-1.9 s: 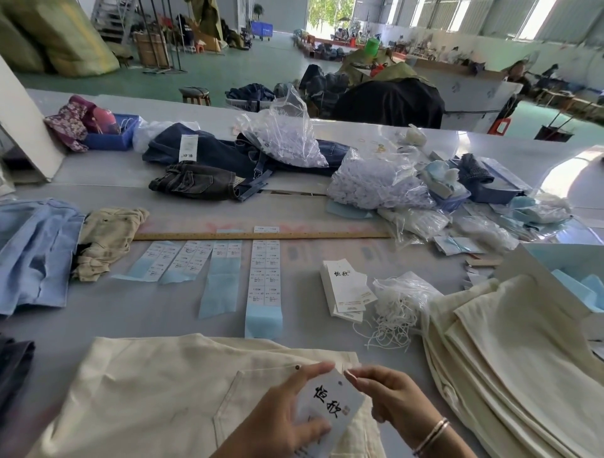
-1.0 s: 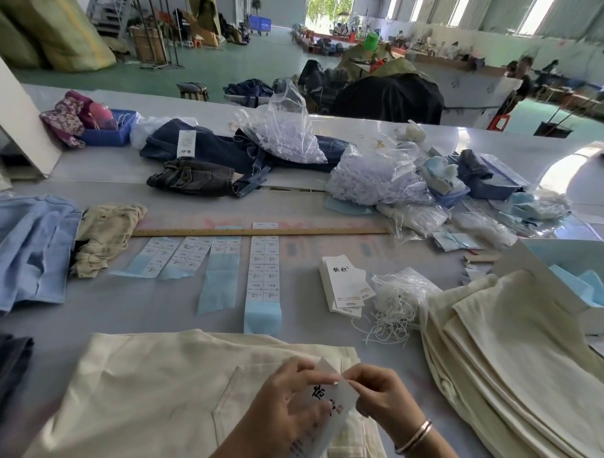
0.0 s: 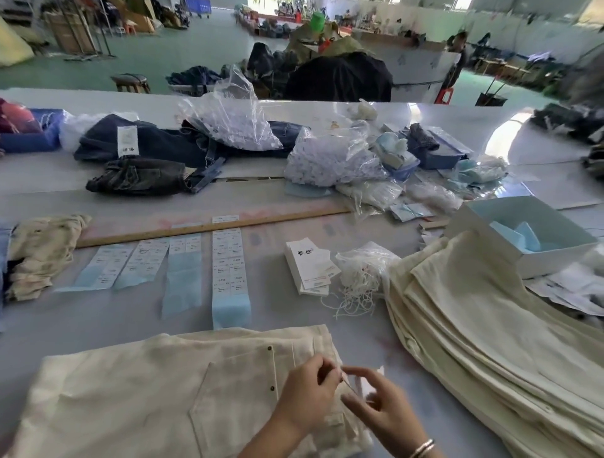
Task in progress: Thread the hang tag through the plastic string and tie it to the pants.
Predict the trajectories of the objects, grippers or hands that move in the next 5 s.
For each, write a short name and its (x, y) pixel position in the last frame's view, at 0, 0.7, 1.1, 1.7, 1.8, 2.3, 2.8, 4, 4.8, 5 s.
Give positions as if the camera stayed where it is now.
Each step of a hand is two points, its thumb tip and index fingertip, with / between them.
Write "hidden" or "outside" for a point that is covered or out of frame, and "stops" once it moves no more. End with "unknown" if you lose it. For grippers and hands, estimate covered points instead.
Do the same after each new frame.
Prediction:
beige pants: (184, 401) (183, 400) (177, 405) (170, 415) stops
white hang tag: (368, 387) hidden hidden hidden hidden (384, 411) (389, 409) hidden hidden hidden
white plastic string: (343, 380) (323, 415) (311, 399) (319, 399) (319, 404) (322, 410) (326, 413) (302, 362) stops
left hand: (340, 368)/(339, 379) (325, 411)/(315, 410) (307, 406)/(310, 397) (303, 388)/(302, 393) (306, 396)/(300, 398) (309, 402)/(307, 413) (307, 398)/(311, 406) (294, 351)/(301, 380) (293, 347)/(305, 369) (294, 348)/(305, 370)
right hand: (338, 397)/(339, 376) (316, 421)/(315, 427) (310, 407)/(303, 393) (353, 407)/(337, 409) (347, 408)/(334, 400) (392, 415)/(375, 411) (355, 420)/(356, 415) (306, 360)/(303, 367) (302, 356)/(303, 363) (302, 357)/(303, 364)

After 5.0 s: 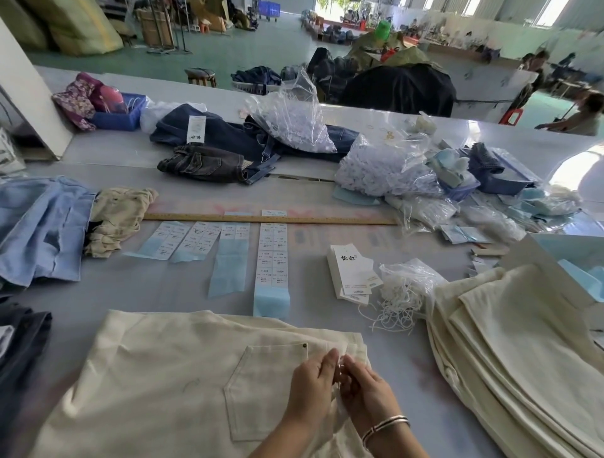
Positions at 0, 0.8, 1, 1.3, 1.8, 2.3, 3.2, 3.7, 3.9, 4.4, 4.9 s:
left hand: (333, 349)/(343, 373) (337, 349)/(342, 374) (338, 348)/(341, 374) (336, 348)/(342, 371) (336, 348)/(343, 370) (339, 348)/(341, 378) (337, 354)/(340, 379) (339, 354)/(341, 382) (338, 354)/(339, 382) (338, 354)/(341, 379) (334, 354)/(336, 384)
right hand: (340, 360)/(341, 367) (340, 357)/(330, 358) (343, 355)/(336, 358) (343, 356)/(335, 360) (339, 359)/(332, 362) (344, 357)/(335, 361) (345, 356)/(336, 367) (345, 356)/(337, 363) (344, 357)/(335, 362) (343, 359)/(332, 363) (342, 363)/(338, 371)

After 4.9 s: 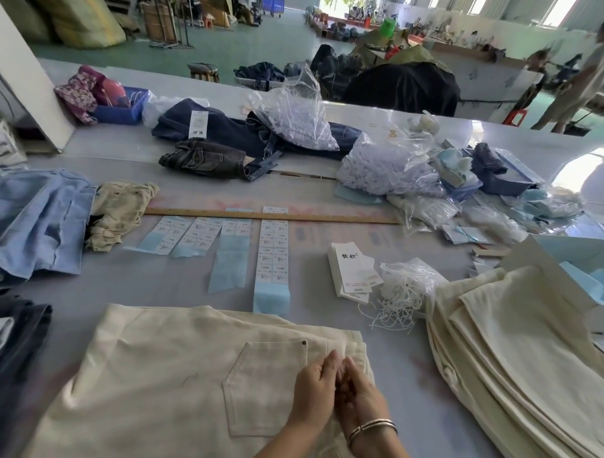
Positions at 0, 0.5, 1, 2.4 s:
white hang tag: hidden (338, 392) (354, 406) (367, 413)
white plastic string: (341, 359) (339, 370) (339, 364) (348, 375)
left hand: (333, 352)/(335, 381) (328, 362)/(334, 375) (331, 361)/(340, 362) (353, 373)/(346, 381)
right hand: (341, 360)/(337, 368) (345, 367)/(341, 371) (346, 364)/(363, 359) (354, 374)/(352, 370)

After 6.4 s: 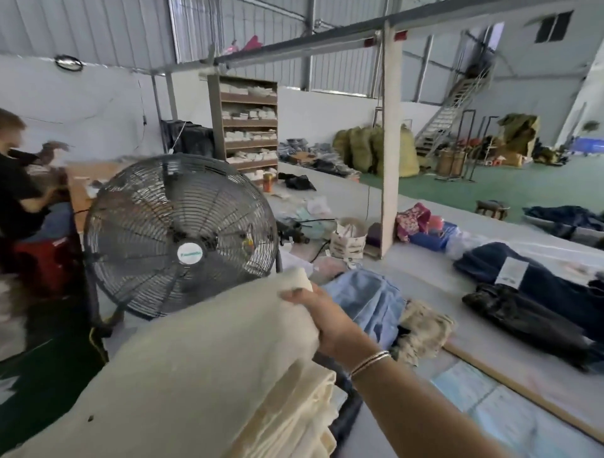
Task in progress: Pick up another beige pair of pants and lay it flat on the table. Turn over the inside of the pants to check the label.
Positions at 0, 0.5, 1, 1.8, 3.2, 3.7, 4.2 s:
beige pants: (189, 378) (427, 382) outside outside outside outside outside
right hand: (277, 302)/(272, 296) outside outside outside outside outside outside

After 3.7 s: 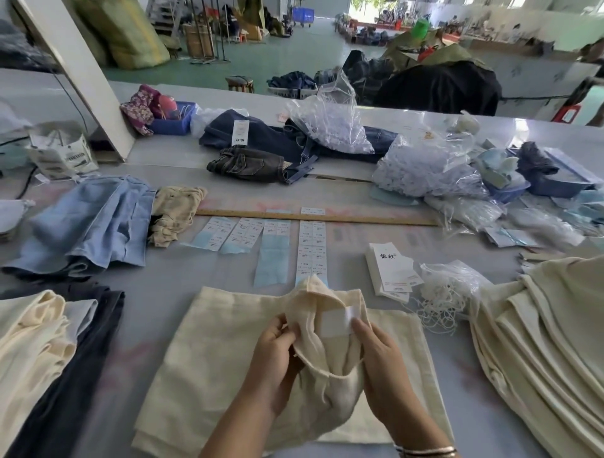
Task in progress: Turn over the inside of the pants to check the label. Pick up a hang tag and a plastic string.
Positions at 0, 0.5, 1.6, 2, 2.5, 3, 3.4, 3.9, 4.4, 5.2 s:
beige pants: (283, 373) (285, 375) (281, 370) (278, 371) (279, 372) (296, 342) stops
white hang tag: (394, 265) (394, 265) (394, 265) (394, 265) (394, 265) (394, 265) (392, 258) (397, 256) (395, 252) (274, 255)
left hand: (302, 327)/(314, 315) (317, 317)/(328, 320) (306, 336)/(325, 327) (304, 329)/(317, 334) (310, 333)/(323, 332) (316, 349)/(318, 337) (294, 333)/(296, 334) (298, 338)/(296, 337) (301, 333)/(300, 336) (274, 252)/(274, 247)
right hand: (351, 321)/(331, 323) (330, 346)/(312, 307) (322, 311)/(334, 303) (321, 309)/(334, 296) (337, 299)/(342, 289) (428, 357)/(425, 355) (392, 286)/(389, 273) (407, 311)/(404, 293) (397, 264)/(404, 271) (293, 227)/(287, 223)

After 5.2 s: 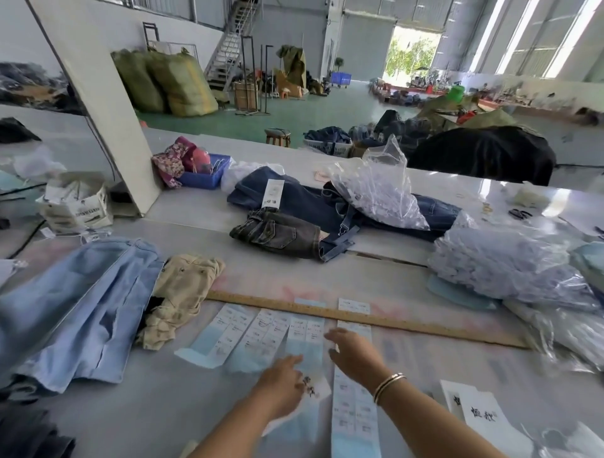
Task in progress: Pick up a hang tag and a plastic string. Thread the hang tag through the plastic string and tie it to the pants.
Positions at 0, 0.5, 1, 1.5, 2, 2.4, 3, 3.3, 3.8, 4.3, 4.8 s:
white hang tag: (302, 397) (309, 391) (309, 391) (304, 391) (341, 441) outside outside outside outside outside outside
small white sticker label: (315, 332) (312, 331) (314, 340) (347, 302) (351, 442) outside outside outside outside outside outside
left hand: (301, 380)/(301, 366) (304, 377)/(305, 346) (300, 375)/(306, 368) (301, 373)/(309, 361) (323, 398)/(354, 407) outside outside outside outside outside outside
right hand: (331, 345)/(323, 334) (308, 338)/(314, 343) (309, 343)/(313, 345) (339, 298)/(340, 302) (342, 449)/(340, 428) outside outside outside outside outside outside

